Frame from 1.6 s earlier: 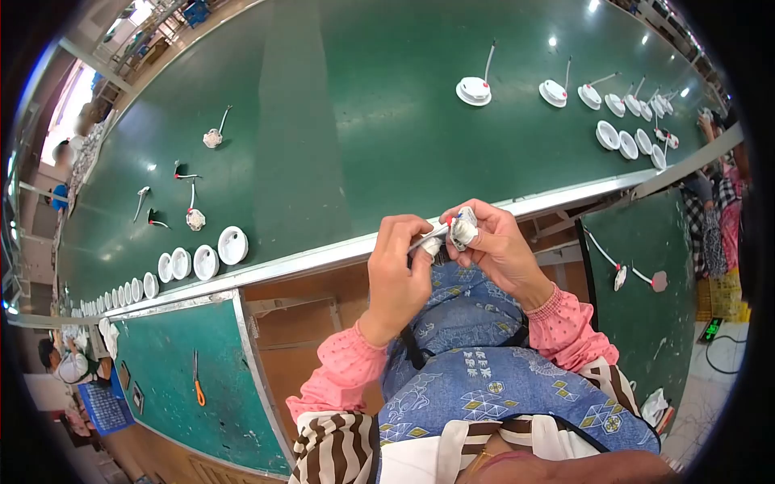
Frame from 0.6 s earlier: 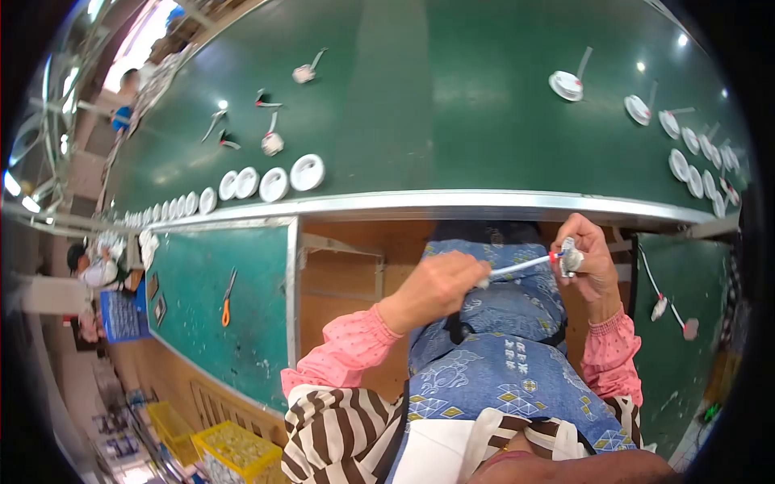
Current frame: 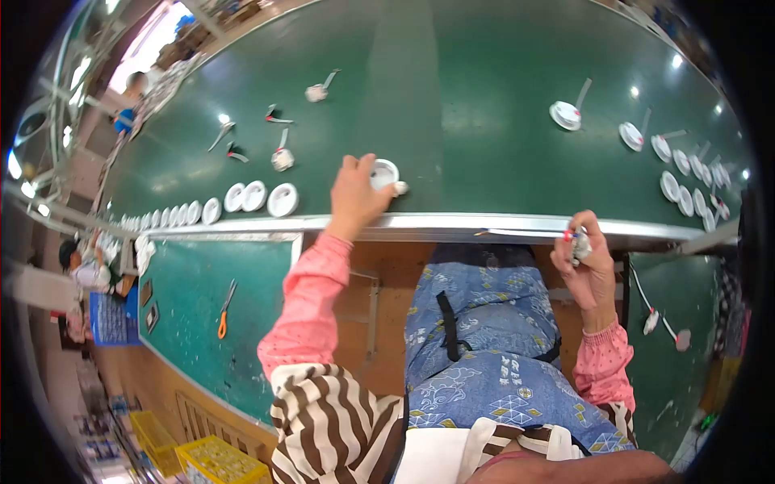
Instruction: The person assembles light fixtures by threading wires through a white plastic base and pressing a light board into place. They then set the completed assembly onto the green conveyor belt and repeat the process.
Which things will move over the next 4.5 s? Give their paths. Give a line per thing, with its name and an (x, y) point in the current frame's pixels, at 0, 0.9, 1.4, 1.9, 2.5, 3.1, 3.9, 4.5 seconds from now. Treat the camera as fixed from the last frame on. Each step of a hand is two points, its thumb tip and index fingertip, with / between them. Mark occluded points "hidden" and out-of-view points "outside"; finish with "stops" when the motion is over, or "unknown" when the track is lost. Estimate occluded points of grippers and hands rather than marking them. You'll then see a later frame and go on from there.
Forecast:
white round plastic base: (381, 177) (506, 197) (543, 224) (540, 240) (563, 243) (580, 248) (584, 272) (596, 273)
light board with white wire: (579, 244) (557, 246) (528, 235) (522, 245) (537, 249) (545, 253) (538, 278) (555, 274)
left hand: (386, 186)/(371, 153) (486, 230)/(488, 176) (501, 252)/(519, 200) (509, 268)/(518, 213) (515, 272)/(523, 220) (524, 280)/(525, 221) (521, 291)/(524, 287) (528, 297)/(534, 301)
right hand: (576, 250)/(575, 226) (550, 246)/(549, 228) (537, 248)/(533, 220) (535, 254)/(532, 237) (546, 261)/(548, 246) (544, 271)/(550, 257) (541, 305)/(553, 254) (548, 313)/(554, 263)

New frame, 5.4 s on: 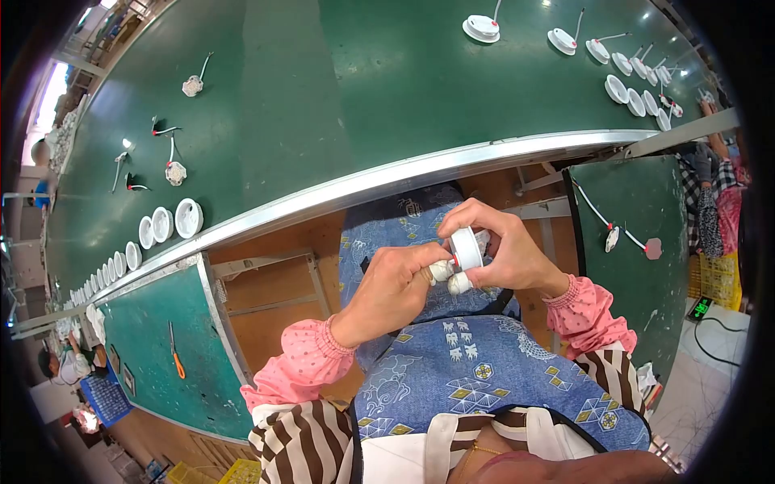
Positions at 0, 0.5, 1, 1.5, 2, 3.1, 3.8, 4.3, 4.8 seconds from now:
white round plastic base: (466, 249) (462, 240) (439, 219) (428, 222) (430, 232) (429, 231) (425, 232) (428, 233) (474, 226)
light board with white wire: (481, 244) (479, 242) (443, 227) (430, 226) (432, 237) (429, 233) (427, 232) (429, 233) hidden
left hand: (431, 272)/(449, 266) (428, 266)/(445, 250) (435, 249)/(422, 208) (421, 239)/(408, 206) (418, 239)/(413, 211) (418, 232)/(420, 204) (411, 231)/(413, 204) (415, 231)/(417, 205) (435, 240)/(442, 222)
right hand: (458, 283)/(447, 238) (452, 270)/(446, 214) (456, 247)/(438, 187) (454, 225)/(457, 216) (451, 228)/(438, 207) (439, 222)/(436, 214) (435, 225)/(435, 216) (435, 225)/(435, 216) (474, 222)/(458, 203)

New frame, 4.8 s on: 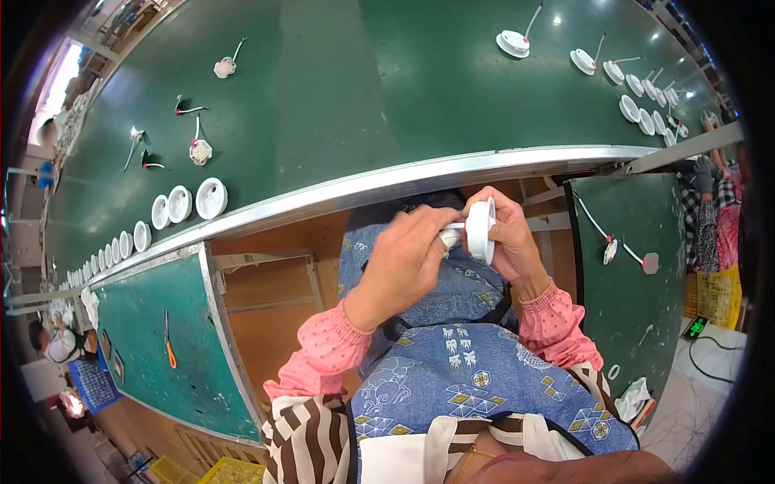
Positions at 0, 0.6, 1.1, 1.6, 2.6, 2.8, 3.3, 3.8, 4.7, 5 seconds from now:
white round plastic base: (481, 230) (467, 238) (486, 137) (497, 60) stops
light board with white wire: (200, 151) (200, 151) (200, 151) (200, 151) (453, 208) (454, 216) (495, 218) (492, 213) (454, 241) (495, 218)
left hand: (445, 236)/(453, 219) (437, 232)/(446, 227) (441, 142)/(454, 139) (329, 41)/(320, 28) (434, 173)/(432, 152) (459, 222)/(468, 223) (445, 226)/(450, 229) (408, 255)/(419, 246) (433, 246)/(439, 241) (403, 247)/(413, 233)
right hand: (482, 221)/(468, 204) (467, 215)/(457, 215) (519, 168)/(518, 119) (524, 184)/(515, 169) (495, 202)/(482, 192) (505, 209)/(491, 198) (511, 208)/(500, 200) (508, 208)/(488, 201) (463, 233)/(450, 228) (495, 223)/(481, 207)

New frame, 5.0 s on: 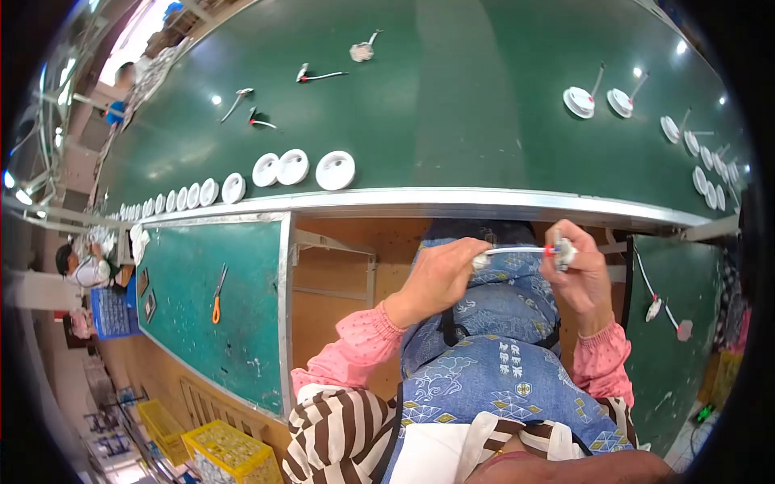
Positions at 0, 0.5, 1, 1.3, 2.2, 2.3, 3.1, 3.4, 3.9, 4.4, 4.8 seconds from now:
white round plastic base: (335, 171) (359, 161) (473, 168) (479, 168) (524, 209) (531, 216) (542, 228) (550, 234) (541, 278) (532, 267) (512, 258)
light board with white wire: (562, 253) (593, 234) (558, 207) (531, 210) (516, 218) (516, 224) (508, 232) (521, 239) (543, 284) (541, 275) (527, 266)
left hand: (475, 261)/(488, 250) (363, 172)/(354, 132) (447, 188)/(451, 129) (472, 196)/(474, 143) (502, 239)/(525, 176) (509, 247)/(532, 182) (521, 250)/(529, 183) (523, 248)/(530, 246) (509, 285)/(520, 289) (499, 279)/(515, 280) (502, 277)/(505, 238)
right hand: (564, 257)/(554, 240) (598, 236)/(589, 219) (574, 200)/(561, 186) (540, 192)/(531, 185) (546, 218)/(539, 199) (547, 226)/(543, 205) (558, 242)/(560, 223) (563, 252)/(562, 227) (530, 297)/(528, 262) (520, 295)/(515, 254) (513, 269)/(504, 224)

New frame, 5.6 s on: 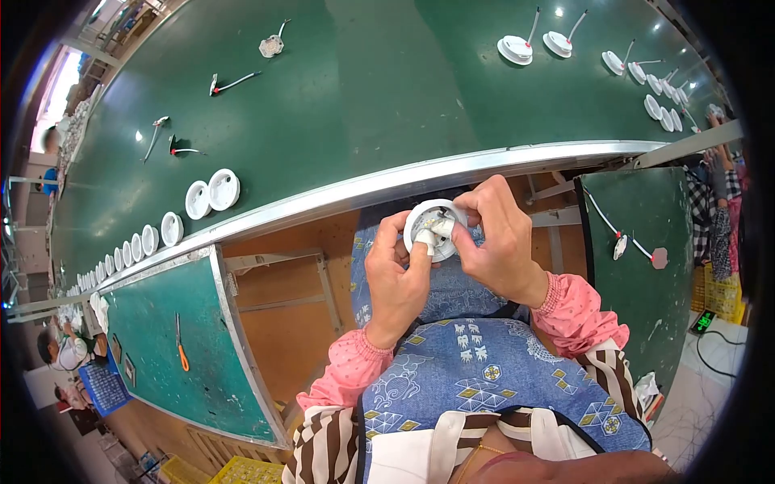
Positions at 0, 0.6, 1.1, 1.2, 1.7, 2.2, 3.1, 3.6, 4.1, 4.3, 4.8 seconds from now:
white round plastic base: (435, 230) (438, 233) (444, 236) (446, 239) (443, 232) (445, 233) (473, 226) (475, 233) (480, 213) (484, 93) (482, 55)
light board with white wire: (271, 46) (271, 46) (271, 46) (271, 46) (271, 46) (271, 46) (271, 46) (271, 46) (271, 46) (271, 46) (337, 64)
left hand: (425, 232)/(420, 214) (422, 233)/(425, 212) (432, 241)/(428, 212) (435, 240)/(433, 213) (426, 236)/(431, 207) (430, 234)/(434, 206) (432, 234)/(443, 209) (440, 228)/(456, 222) (442, 214)/(462, 204) (463, 100)/(470, 93) (296, 31)/(288, 16)
right hand: (458, 225)/(460, 205) (447, 223)/(445, 211) (455, 224)/(453, 213) (456, 224)/(454, 215) (454, 222)/(453, 211) (455, 225)/(455, 213) (474, 218)/(463, 205) (471, 210)/(454, 206) (478, 193)/(460, 175) (541, 163)/(531, 128) (526, 179)/(518, 173)

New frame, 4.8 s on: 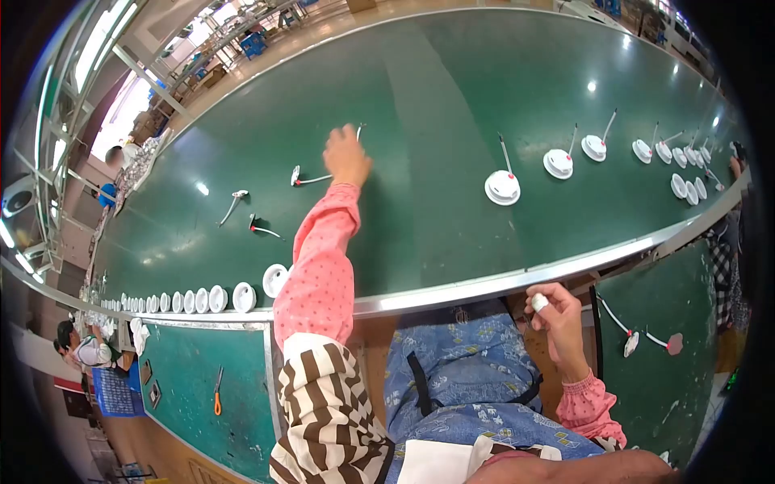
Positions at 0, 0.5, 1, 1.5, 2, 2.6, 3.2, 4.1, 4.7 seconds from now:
white round plastic base: (275, 281) (275, 281) (275, 281) (275, 281) (275, 281) (387, 262) (430, 268) (468, 324) (478, 326)
light board with white wire: (392, 205) (457, 265) (472, 339) (481, 359) (500, 347) (490, 324) (477, 313) (470, 331) (487, 338)
left hand: (358, 150)/(351, 136) (451, 274)/(451, 263) (447, 330)/(464, 318) (442, 352)/(459, 348) (412, 366)/(429, 360) (399, 286)/(365, 247) (420, 291)/(416, 251) (452, 348)/(457, 300) (469, 347)/(470, 306)
right hand: (536, 299)/(530, 293) (472, 289)/(467, 254) (480, 338)/(475, 331) (487, 355)/(478, 347) (507, 339)/(505, 332) (510, 309)/(508, 302) (478, 313)/(480, 304) (478, 332)/(473, 318) (492, 341)/(486, 330)

